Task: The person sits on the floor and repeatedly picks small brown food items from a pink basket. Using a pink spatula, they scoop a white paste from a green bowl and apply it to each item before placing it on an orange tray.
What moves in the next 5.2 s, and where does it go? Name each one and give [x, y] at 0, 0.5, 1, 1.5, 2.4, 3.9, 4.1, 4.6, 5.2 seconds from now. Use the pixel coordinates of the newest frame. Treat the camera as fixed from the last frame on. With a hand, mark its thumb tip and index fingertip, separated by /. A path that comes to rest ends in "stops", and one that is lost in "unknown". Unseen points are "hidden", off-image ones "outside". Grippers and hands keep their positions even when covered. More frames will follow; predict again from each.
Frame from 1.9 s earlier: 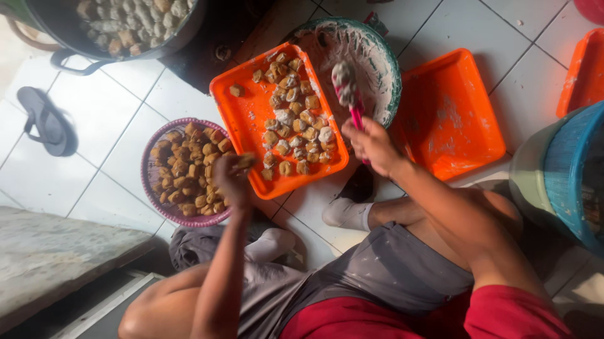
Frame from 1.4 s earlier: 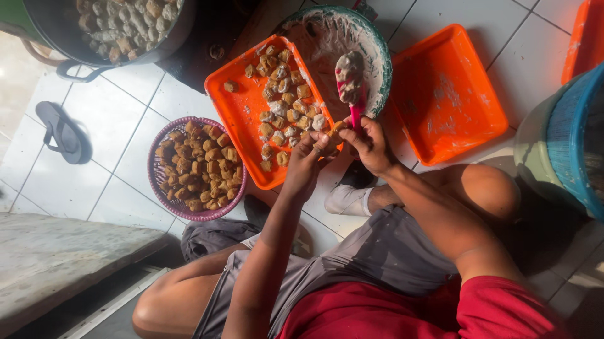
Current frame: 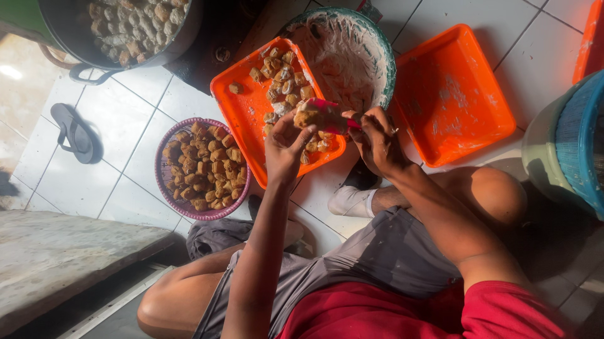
pink spatula: [340, 119] [353, 99] [381, 69] [366, 77] [354, 39] [349, 106] [356, 102] [328, 111] [335, 113]
brown fried tofu piece: [306, 117] [262, 139] [263, 77] stops
brown fried tofu piece: hidden hidden hidden hidden hidden [330, 137] [338, 134] [308, 98] [307, 110]
left hand: [312, 129]/[302, 110] [257, 135]/[264, 130] [219, 153]/[207, 147] [222, 179]/[215, 180] [215, 189]/[211, 183] [328, 134]/[332, 134] [326, 129]/[330, 131] [299, 107]/[301, 100] [309, 122]/[302, 102]
right hand: [352, 129]/[348, 114] [362, 112]/[364, 99] [384, 86]/[374, 83] [365, 81]/[362, 79] [355, 54]/[351, 55] [339, 133]/[341, 133] [344, 127]/[346, 130] [347, 125]/[338, 124] [347, 122]/[346, 112]

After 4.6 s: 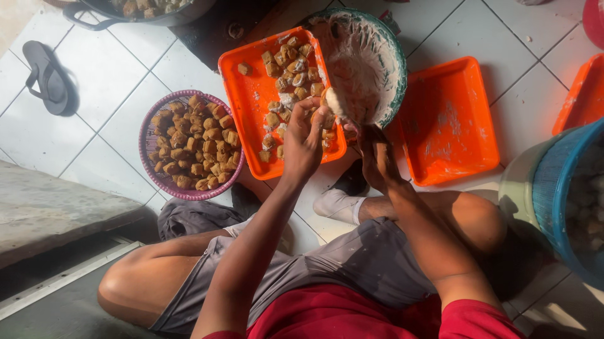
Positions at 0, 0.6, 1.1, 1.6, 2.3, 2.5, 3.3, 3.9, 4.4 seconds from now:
pink spatula: [345, 119] [356, 122] [339, 142] [344, 122] [386, 98] [388, 92] [374, 66] [371, 84] [356, 116]
brown fried tofu piece: [326, 102] [321, 114] [302, 114] [284, 113] [261, 80] stops
left hand: [323, 110]/[324, 103] [329, 126]/[324, 105] [319, 121]/[318, 104] [293, 124]/[289, 110] [220, 119]/[216, 110] [213, 160]/[197, 152] [207, 169]/[203, 167] [233, 154]/[233, 151] [323, 136]/[339, 127]
right hand: [362, 136]/[352, 133] [366, 133]/[367, 123] [356, 153]/[356, 141] [357, 138]/[347, 141] [391, 113]/[374, 117] [387, 100]/[381, 95] [374, 71]/[371, 67] [373, 96]/[369, 104] [339, 153]/[345, 136]

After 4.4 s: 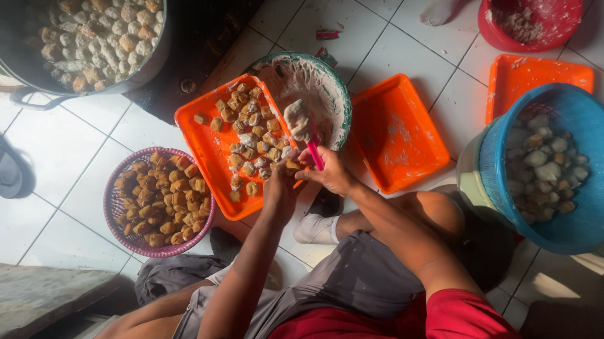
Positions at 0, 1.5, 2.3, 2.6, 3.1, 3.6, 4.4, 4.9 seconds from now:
pink spatula: [308, 139] [302, 142] [306, 141] [302, 145] [295, 153] [321, 111] [330, 115] [312, 80]
brown fried tofu piece: [293, 167] [295, 130] [276, 137] [257, 145] [262, 134] [212, 108] stops
left hand: [282, 162]/[295, 151] [288, 149]/[282, 141] [275, 147]/[267, 133] [252, 137]/[248, 124] [261, 148]/[256, 137] [195, 137]/[197, 136] [193, 210]/[178, 211] [182, 214]/[176, 216]
right hand: [298, 176]/[301, 159] [307, 156]/[304, 165] [317, 148]/[314, 137] [315, 154]/[312, 141] [304, 162]/[300, 165] [327, 127]/[316, 131] [326, 119]/[328, 116] [315, 90]/[309, 88]

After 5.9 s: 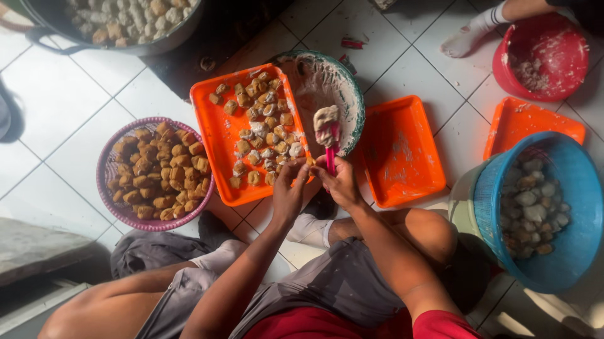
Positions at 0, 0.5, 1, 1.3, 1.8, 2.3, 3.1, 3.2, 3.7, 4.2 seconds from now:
pink spatula: [329, 144] [323, 145] [315, 153] [315, 152] [314, 150] [326, 146] [339, 131] [355, 123] [344, 129] [341, 135]
brown fried tofu piece: [308, 166] [302, 173] [278, 151] [280, 148] [299, 139] [300, 143] [240, 116] stops
left hand: [305, 168]/[306, 163] [298, 173]/[305, 171] [274, 150]/[276, 152] [281, 148]/[277, 152] [296, 152]/[292, 136] [293, 164]/[289, 135] [222, 132]/[218, 129] [210, 143]/[205, 139] [192, 206]/[183, 204] [178, 205]/[173, 202]
right hand: [314, 169]/[315, 166] [316, 172]/[314, 166] [323, 163]/[307, 174] [325, 165]/[306, 169] [320, 168]/[307, 166] [334, 156]/[333, 147] [342, 148]/[337, 148] [358, 141]/[346, 140] [337, 135]/[336, 132] [337, 134]/[338, 131]

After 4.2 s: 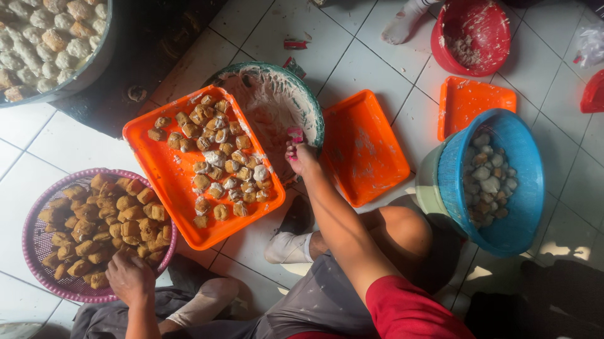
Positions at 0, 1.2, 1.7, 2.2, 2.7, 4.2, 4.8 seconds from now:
pink spatula: [295, 141] [268, 162] [270, 163] [274, 159] [295, 125] [295, 152] [294, 147]
brown fried tofu piece: hidden [197, 207] [256, 197] [210, 206] hidden hidden hidden
brown fried tofu piece: hidden hidden hidden hidden hidden [254, 186] [275, 178]
left hand: [133, 256]/[127, 254] [200, 206]/[193, 200] [253, 201]/[253, 191] [214, 203]/[215, 199] [148, 258]/[138, 259] [258, 181]/[255, 179] [270, 180]/[275, 180]
right hand: [291, 141]/[291, 138] [263, 190]/[265, 186] [268, 189]/[267, 191] [271, 180]/[267, 182] [296, 142]/[294, 138] [286, 175]/[290, 172] [285, 174]/[286, 171]

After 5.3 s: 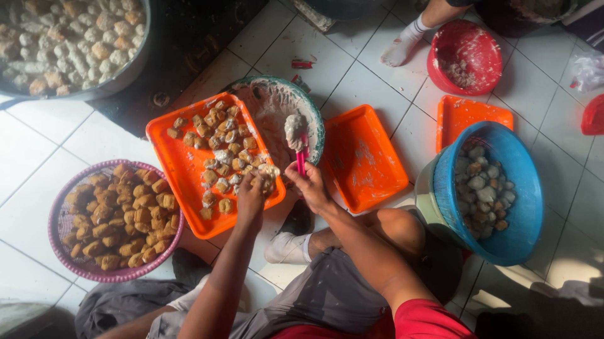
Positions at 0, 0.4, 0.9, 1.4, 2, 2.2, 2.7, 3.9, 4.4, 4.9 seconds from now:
pink spatula: [299, 151] [286, 169] [290, 165] [280, 166] [300, 152] [302, 148] [314, 150] [294, 142] [281, 114] [305, 122]
brown fried tofu piece: [265, 178] [251, 158] [262, 158] [225, 159] [193, 162] stops
left hand: [262, 174]/[266, 175] [248, 163]/[247, 165] [264, 182]/[255, 159] [235, 168]/[231, 158] [177, 179]/[156, 173] [147, 220]/[123, 212] [150, 244]/[132, 248] [139, 256]/[130, 256] [149, 256]/[134, 260] [132, 244]/[125, 245]
right hand: [289, 171]/[290, 172] [296, 180]/[284, 190] [299, 179]/[296, 172] [297, 175]/[295, 166] [308, 168]/[301, 166] [311, 167]/[302, 164] [317, 161]/[308, 160] [292, 144]/[291, 141] [282, 120]/[277, 118] [309, 136]/[311, 138]

